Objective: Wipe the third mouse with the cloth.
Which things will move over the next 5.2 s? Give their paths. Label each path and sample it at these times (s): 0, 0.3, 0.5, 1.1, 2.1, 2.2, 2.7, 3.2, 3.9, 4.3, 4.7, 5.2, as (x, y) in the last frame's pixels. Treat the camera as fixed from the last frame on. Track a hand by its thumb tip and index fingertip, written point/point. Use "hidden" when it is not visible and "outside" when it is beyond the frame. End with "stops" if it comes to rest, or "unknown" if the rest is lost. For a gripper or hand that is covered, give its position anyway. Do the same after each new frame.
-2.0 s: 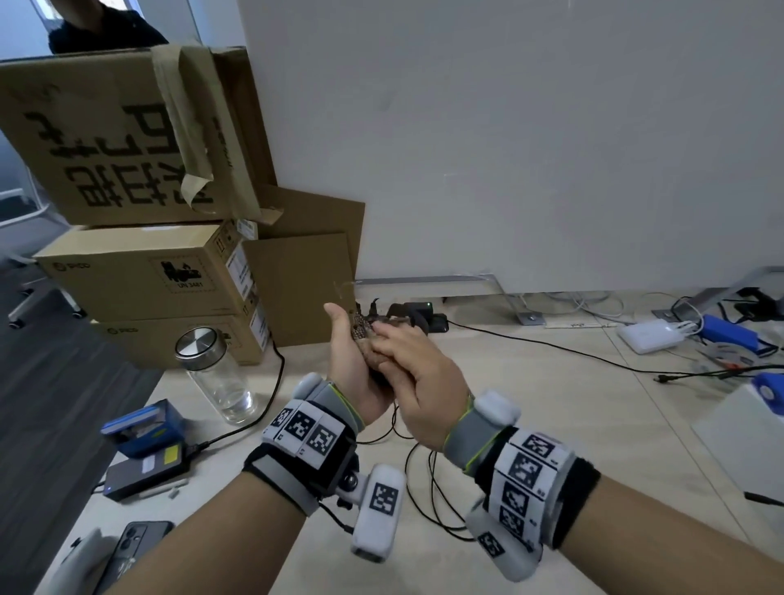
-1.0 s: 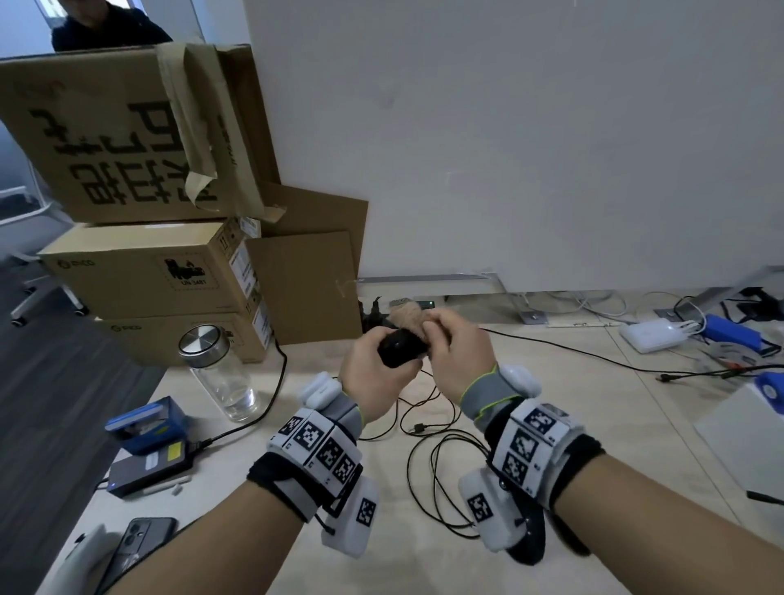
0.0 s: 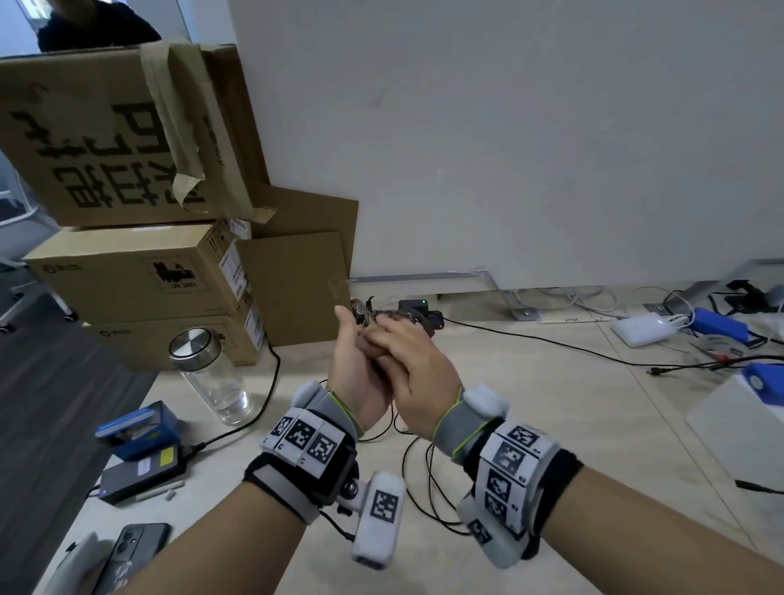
black wired mouse: (391, 347) (391, 347) (391, 349) (403, 333) (387, 330) (390, 319) (386, 349) (382, 351) (372, 350) (372, 339) (380, 333) (400, 349)
brown cloth: (365, 319) (392, 304) (390, 313) (432, 308) (404, 314) (437, 311) (377, 333) (377, 320) (387, 319) (389, 311) (428, 318) (401, 302)
left hand: (340, 306)/(411, 319) (352, 305)/(407, 310) (364, 313)/(397, 319) (403, 333)/(407, 313) (381, 322)/(388, 311) (376, 319)/(391, 312) (367, 305)/(397, 326) (378, 322)/(390, 329) (360, 330)/(392, 332) (350, 315)/(384, 331) (359, 318)/(398, 331) (373, 311)/(421, 324)
right hand: (383, 352)/(367, 332) (411, 321)/(400, 304) (407, 334)/(394, 312) (443, 295)/(433, 282) (423, 316)/(408, 308) (450, 298)/(440, 289) (398, 347)/(384, 337) (390, 339)/(384, 332) (399, 334)/(390, 325) (396, 333)/(391, 322) (430, 304)/(425, 297) (415, 311)/(405, 305)

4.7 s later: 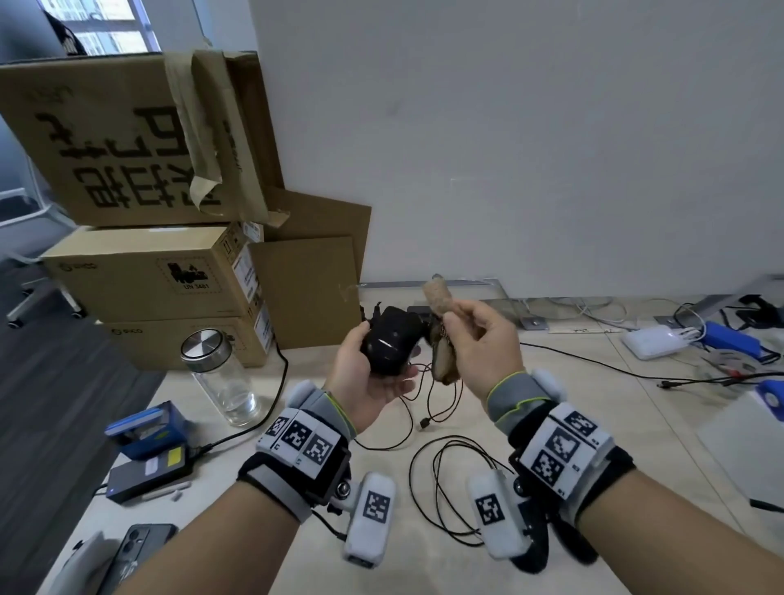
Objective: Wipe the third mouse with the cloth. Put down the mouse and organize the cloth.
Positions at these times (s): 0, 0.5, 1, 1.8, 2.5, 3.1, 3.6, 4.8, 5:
black wired mouse: (392, 340) (412, 356) (383, 385) (389, 371) (391, 441) (352, 551) (344, 539) (337, 548) (337, 548)
brown cloth: (441, 326) (413, 310) (379, 349) (428, 380) (423, 407) (421, 304) (427, 352) (490, 331) (491, 322)
left hand: (371, 325)/(410, 338) (386, 318)/(433, 332) (379, 342)/(407, 350) (400, 389)/(407, 347) (394, 457)/(403, 427) (351, 557)/(344, 551) (355, 530)/(325, 517) (330, 439)/(319, 448) unknown
right hand: (444, 312)/(438, 305) (427, 319)/(418, 312) (391, 369)/(386, 362) (428, 350)/(405, 361) (427, 383)/(416, 401) (423, 269)/(412, 298) (431, 312)/(418, 323) (515, 299)/(499, 310) (515, 286)/(495, 305)

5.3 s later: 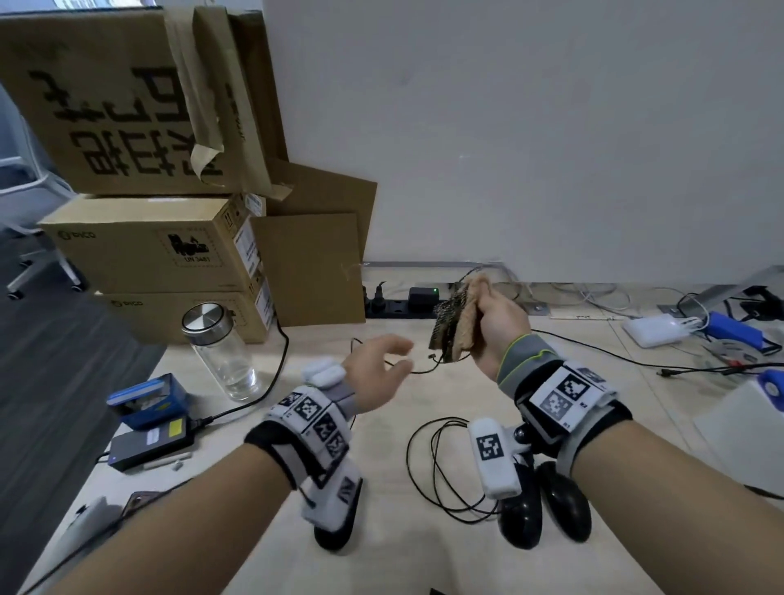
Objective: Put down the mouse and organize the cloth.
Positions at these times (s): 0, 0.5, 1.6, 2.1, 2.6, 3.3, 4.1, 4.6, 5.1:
brown cloth: (457, 320) (461, 324) (479, 304) (486, 315) (514, 284) (486, 312) (455, 317) (501, 324) (456, 337)
left hand: (409, 359)/(411, 343) (434, 354)/(422, 347) (420, 423)/(421, 358) (428, 352)/(426, 366) (331, 394)/(315, 445) (416, 355)/(397, 371) (435, 334)/(432, 334) (406, 368)/(395, 386) (404, 343)/(376, 317)
right hand: (479, 284)/(464, 288) (481, 290)/(461, 295) (503, 273)/(484, 279) (513, 286)/(496, 294) (547, 251)/(527, 256) (516, 277)/(498, 284) (483, 280)/(464, 282) (534, 292)/(517, 299) (485, 304)/(458, 313)

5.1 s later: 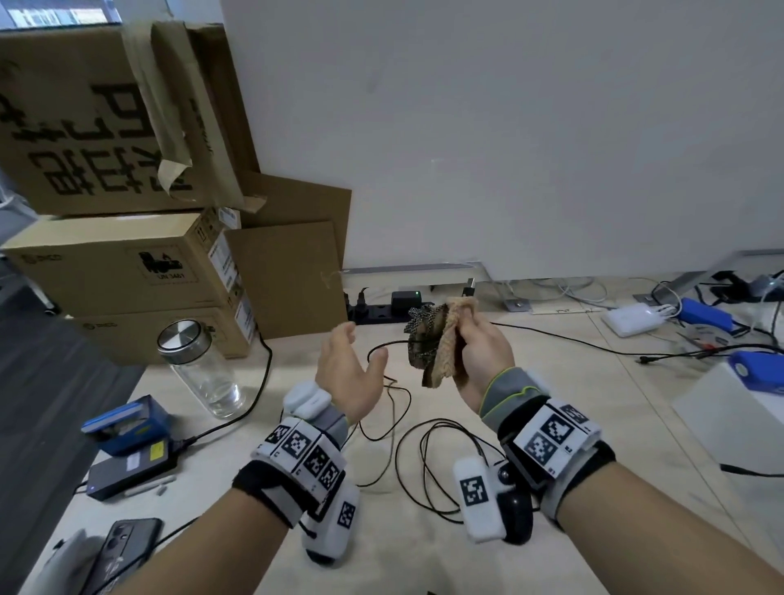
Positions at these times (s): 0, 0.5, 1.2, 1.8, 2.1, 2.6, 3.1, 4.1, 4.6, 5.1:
brown cloth: (436, 340) (439, 350) (450, 343) (441, 356) (441, 363) (451, 343) (439, 334) (444, 345) (455, 358) (427, 352)
left hand: (385, 349)/(356, 325) (423, 348)/(424, 347) (398, 312)/(404, 320) (414, 329)/(420, 341) (416, 331)/(425, 344) (411, 340)/(416, 351) (430, 350)/(428, 367) (420, 360)/(419, 366) (409, 358)/(404, 372) (415, 359)/(403, 366)
right hand: (463, 306)/(437, 316) (444, 316)/(414, 326) (494, 315)/(454, 321) (449, 341)/(432, 333) (435, 327)/(424, 339) (477, 320)/(446, 318) (440, 324)/(430, 328) (426, 342)/(425, 348) (467, 341)/(458, 347) (429, 345)/(419, 337)

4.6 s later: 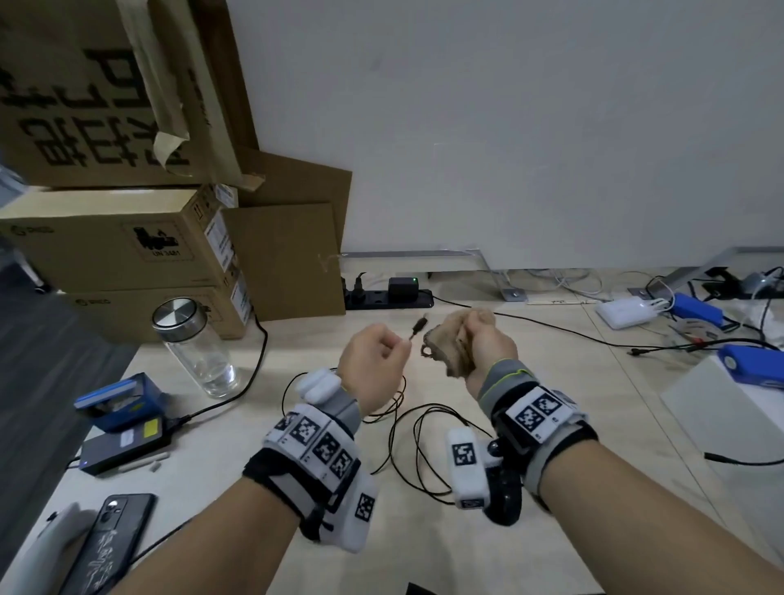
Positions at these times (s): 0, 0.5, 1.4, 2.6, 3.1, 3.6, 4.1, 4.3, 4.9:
black wired mouse: (312, 528) (312, 528) (312, 528) (345, 492) (374, 467) (392, 473) (393, 476) (390, 478) (383, 484)
brown cloth: (451, 341) (424, 335) (424, 338) (496, 446) (510, 422) (544, 453) (523, 445) (535, 440) (421, 422)
glossy black wired mouse: (503, 497) (503, 497) (503, 497) (492, 488) (483, 480) stops
black oval mouse: hidden hidden hidden (532, 454) (532, 454) (533, 442) (516, 436) (525, 445) hidden
left hand: (405, 340)/(400, 354) (412, 341)/(400, 347) (407, 335)/(403, 340) (358, 499)/(335, 471) (383, 475)/(361, 449) (399, 481)/(376, 453) (402, 482)/(378, 456) (398, 467)/(373, 446) (401, 384)/(419, 397)
right hand: (464, 325)/(454, 330) (426, 328)/(416, 320) (425, 323)/(416, 322) (468, 482)/(501, 445) (511, 439)/(515, 434) (534, 480)/(550, 468) (513, 470)/(533, 453) (532, 461)/(544, 454) (439, 404)/(412, 382)

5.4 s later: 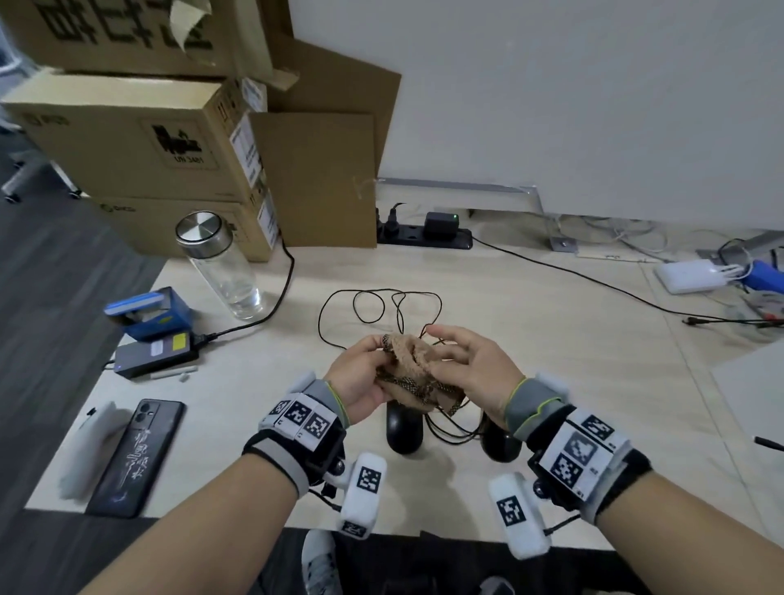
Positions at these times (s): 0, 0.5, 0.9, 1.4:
brown cloth: (416, 373) (417, 357) (416, 365) (405, 372)
left hand: (393, 361)/(404, 346) (399, 338)/(403, 336) (382, 308)/(395, 331) (380, 345)/(393, 343)
right hand: (431, 371)/(425, 332) (440, 342)/(446, 349) (422, 331)/(432, 338) (408, 316)/(411, 337)

